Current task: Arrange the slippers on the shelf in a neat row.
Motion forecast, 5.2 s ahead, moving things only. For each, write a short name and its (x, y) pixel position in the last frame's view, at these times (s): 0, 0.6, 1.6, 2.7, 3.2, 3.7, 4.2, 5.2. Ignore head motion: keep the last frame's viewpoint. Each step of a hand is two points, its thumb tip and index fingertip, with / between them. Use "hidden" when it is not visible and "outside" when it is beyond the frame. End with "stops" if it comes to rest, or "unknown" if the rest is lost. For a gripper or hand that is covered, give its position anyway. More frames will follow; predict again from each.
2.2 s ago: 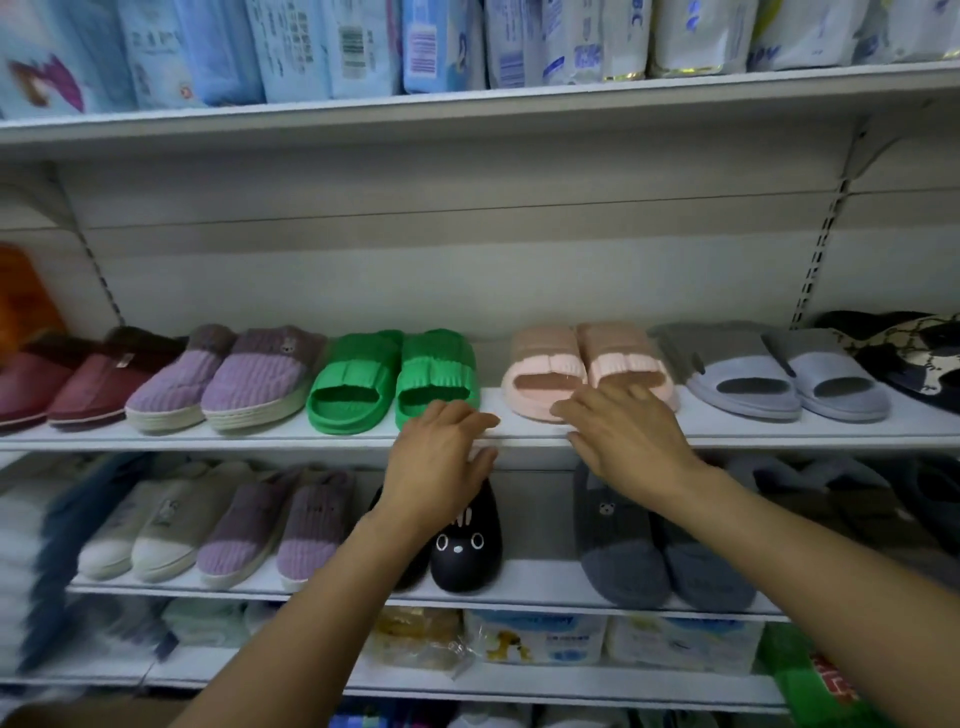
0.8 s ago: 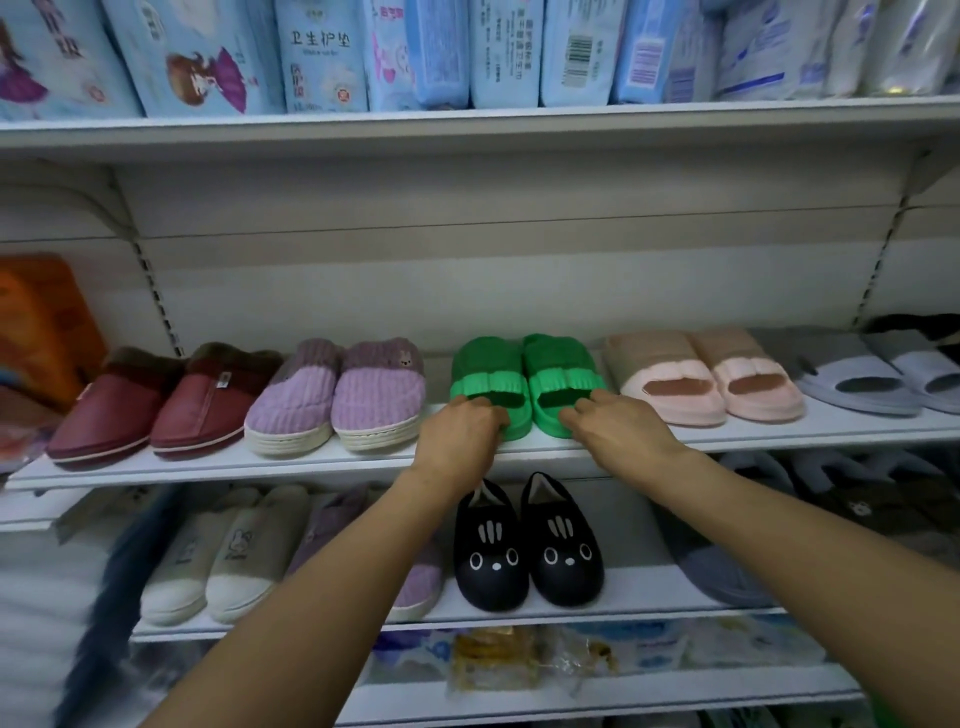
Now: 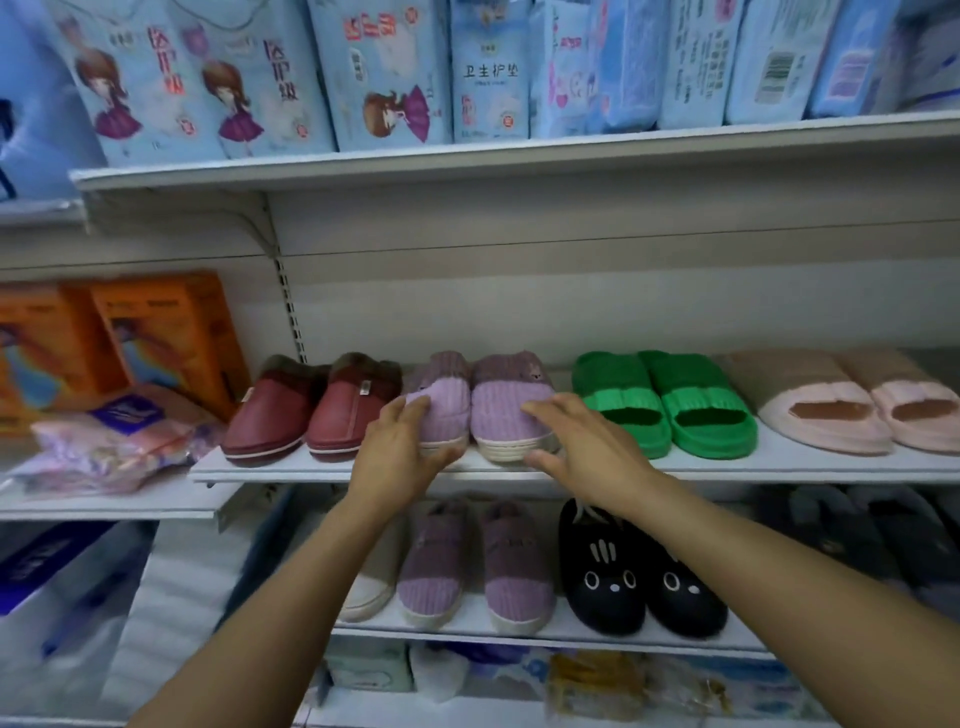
dark red slipper: (351, 405) (351, 405) (326, 405) (331, 409) stops
small purple slipper: (434, 564) (434, 564) (434, 564) (434, 564) (434, 564) (434, 558) (463, 549) (459, 553)
black cat-face slipper: (678, 588) (678, 588) (678, 588) (678, 588) (678, 588) (678, 588) (678, 588) (665, 556)
left hand: (458, 449)/(426, 399) (375, 428)/(362, 380) (266, 421)/(252, 372) (272, 387)/(273, 354) (281, 552)/(291, 543) (431, 595)/(420, 561) (458, 599)/(453, 539) (577, 581)/(573, 543)
right hand: (526, 453)/(524, 400) (439, 417)/(435, 374) (337, 412)/(339, 382) (322, 389)/(331, 354) (325, 556)/(322, 544) (514, 608)/(513, 567) (528, 599)/(537, 570) (661, 578)/(649, 559)

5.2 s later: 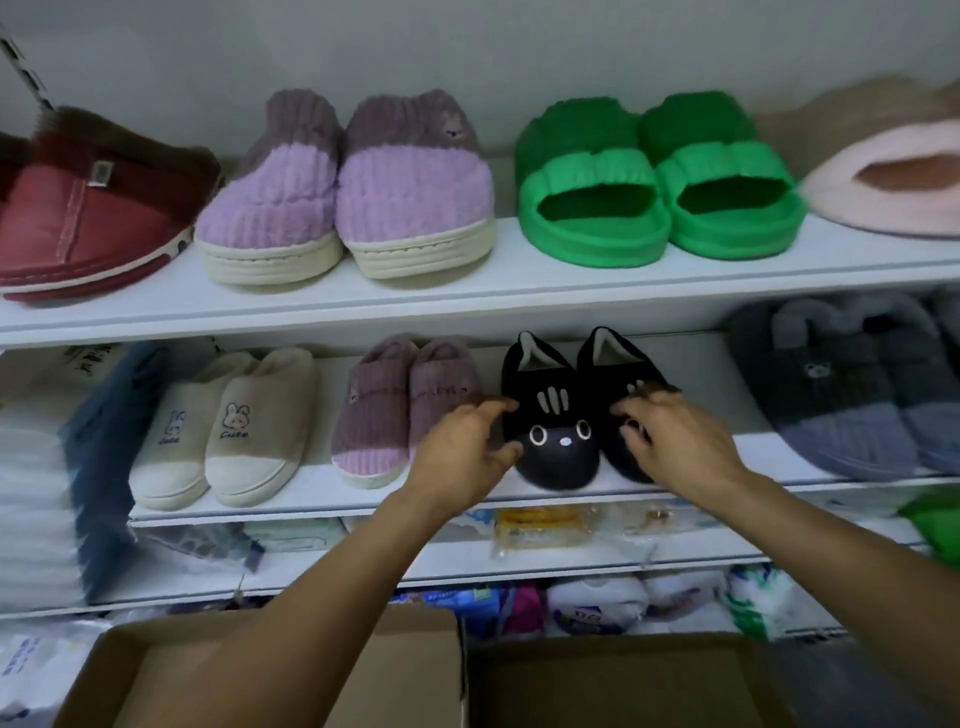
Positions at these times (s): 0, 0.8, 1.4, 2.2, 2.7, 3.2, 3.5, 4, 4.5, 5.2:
black cat-face slipper: (549, 413) (568, 421) (584, 409) (583, 391) (588, 405) stops
black cat-face slipper: (627, 398) (671, 416) (662, 407) (646, 401) (613, 393) stops
gray ribbed bear slipper: (818, 390) (818, 390) (818, 390) (818, 390) (789, 389) (777, 387) (766, 382) (802, 375) (825, 387) (825, 387)
gray ribbed bear slipper: (915, 375) (915, 375) (915, 375) (915, 375) (940, 383) (902, 379) (879, 376) (866, 378) stops
left hand: (520, 441)/(516, 396) (583, 375)/(584, 372) (597, 475)/(603, 400) (631, 435)/(623, 398) (912, 478)/(876, 412) (896, 470)/(860, 394) (866, 464)/(837, 386) (930, 466)/(896, 399) outside outside
right hand: (624, 427)/(610, 406) (641, 381)/(634, 376) (697, 469)/(657, 383) (708, 439)/(676, 397) outside outside/(931, 380) (959, 453)/(908, 379) outside outside outside

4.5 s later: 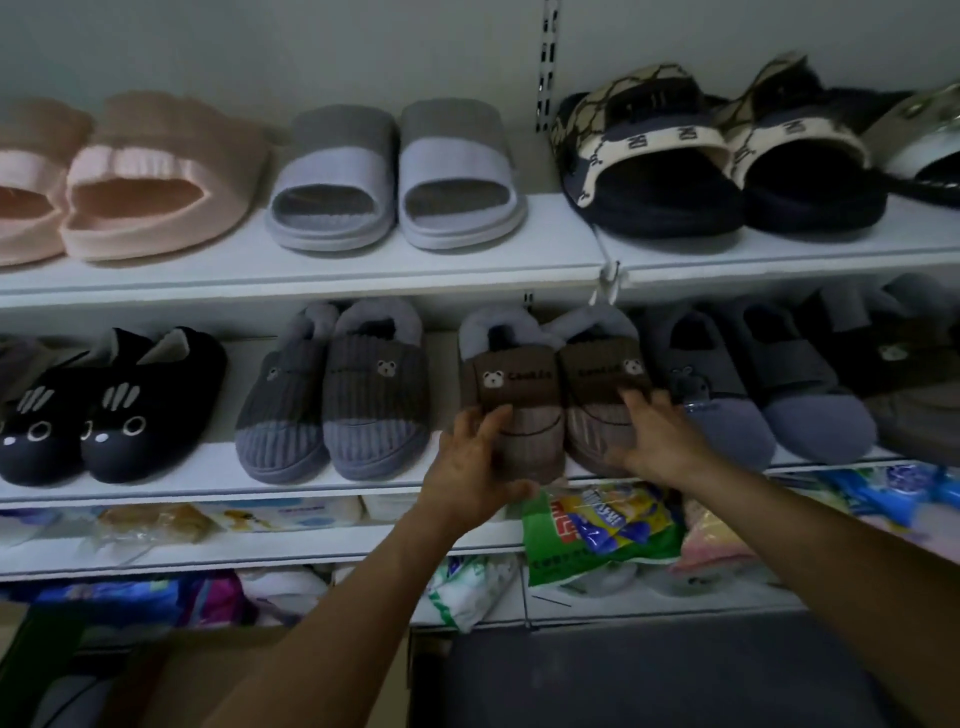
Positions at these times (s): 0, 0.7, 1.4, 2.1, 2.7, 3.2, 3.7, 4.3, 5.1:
left hand: (531, 487)/(505, 406) (536, 469)/(506, 397) (760, 457)/(702, 378) (760, 428)/(709, 362) outside outside outside outside outside
right hand: (604, 454)/(622, 388) (606, 453)/(609, 386) (813, 419)/(818, 375) (849, 425)/(827, 371) outside outside outside outside outside

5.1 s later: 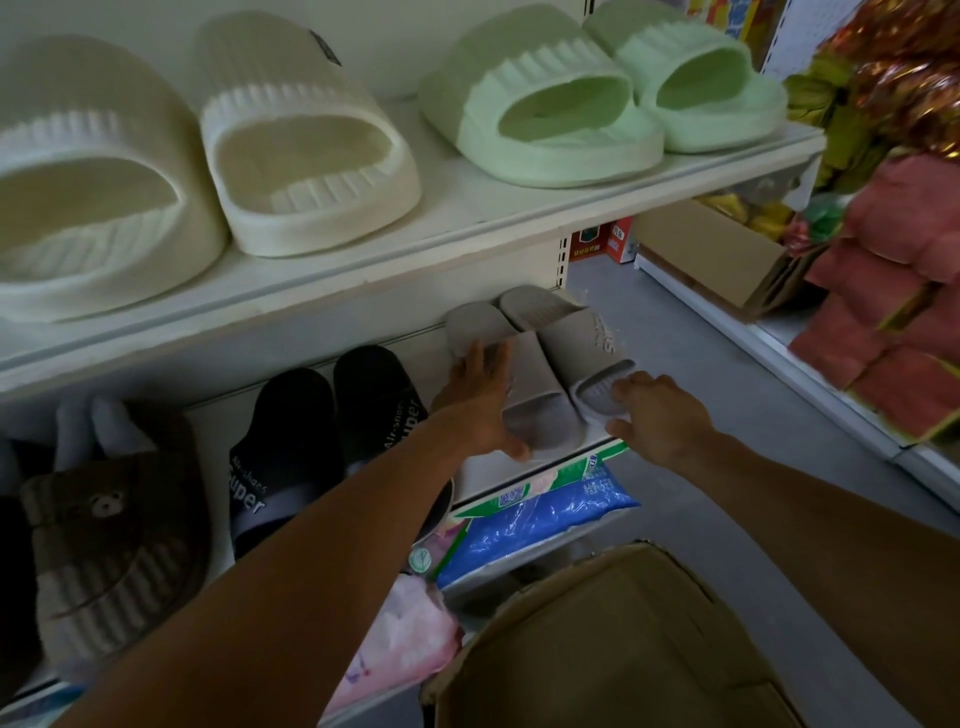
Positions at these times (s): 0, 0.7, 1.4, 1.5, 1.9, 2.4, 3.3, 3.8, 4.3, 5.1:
large brown ribbed bear slipper: outside outside outside outside outside outside outside (13, 577) outside outside
large brown ribbed bear slipper: (113, 540) (113, 540) (113, 540) (113, 540) (113, 540) (113, 540) (108, 547) (139, 535) (122, 532) (9, 553)
black slide with white lettering: (285, 458) (296, 479) (317, 470) (319, 467) (319, 465) (311, 456) (228, 449) stops
black slide with white lettering: (384, 413) (388, 445) (400, 437) (403, 435) (398, 436) (380, 431) (290, 422) (290, 422) (290, 422) hidden
gray slide sandal: (518, 383) (511, 365) (511, 365) (511, 365) (511, 365) (511, 365) (511, 365) (511, 365) (511, 365) hidden
left hand: (524, 458)/(502, 339) (276, 543)/(263, 423) (311, 501)/(311, 408) (315, 500)/(312, 408) (315, 502)/(309, 406) (313, 491)/(302, 397) outside outside outside outside
right hand: (610, 417)/(613, 389) (398, 500)/(372, 393) (413, 465)/(367, 389) (423, 466)/(376, 392) (412, 458)/(365, 380) (393, 450)/(356, 373) (17, 512)/(49, 481) (66, 483)/(81, 471) (36, 489)/(67, 429) outside

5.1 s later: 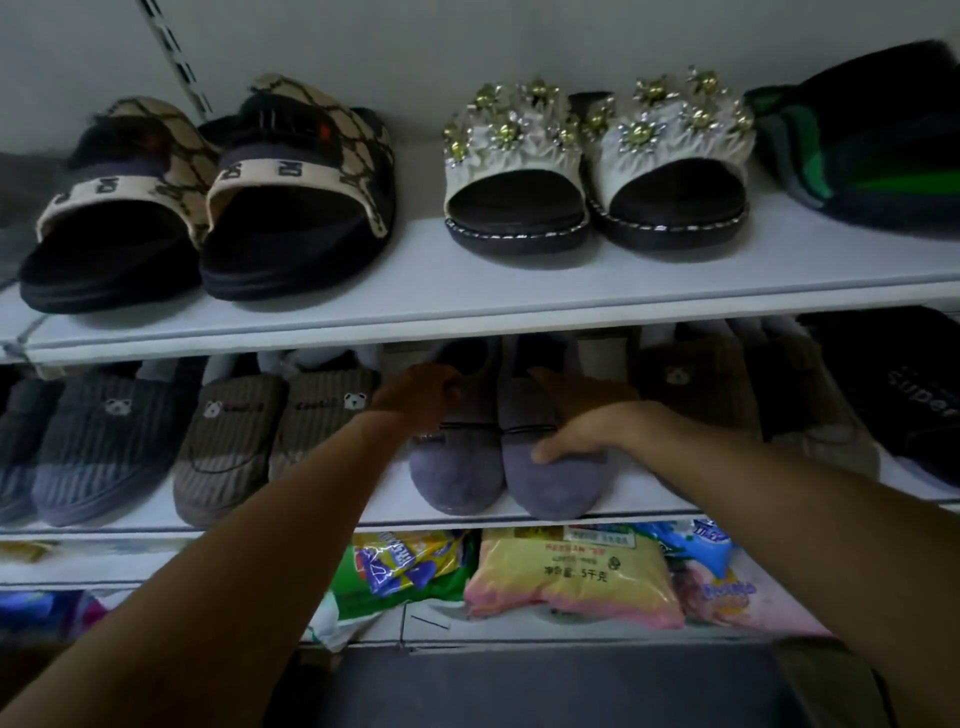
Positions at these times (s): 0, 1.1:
right hand: (532, 453)/(531, 362) (548, 407)/(541, 376)

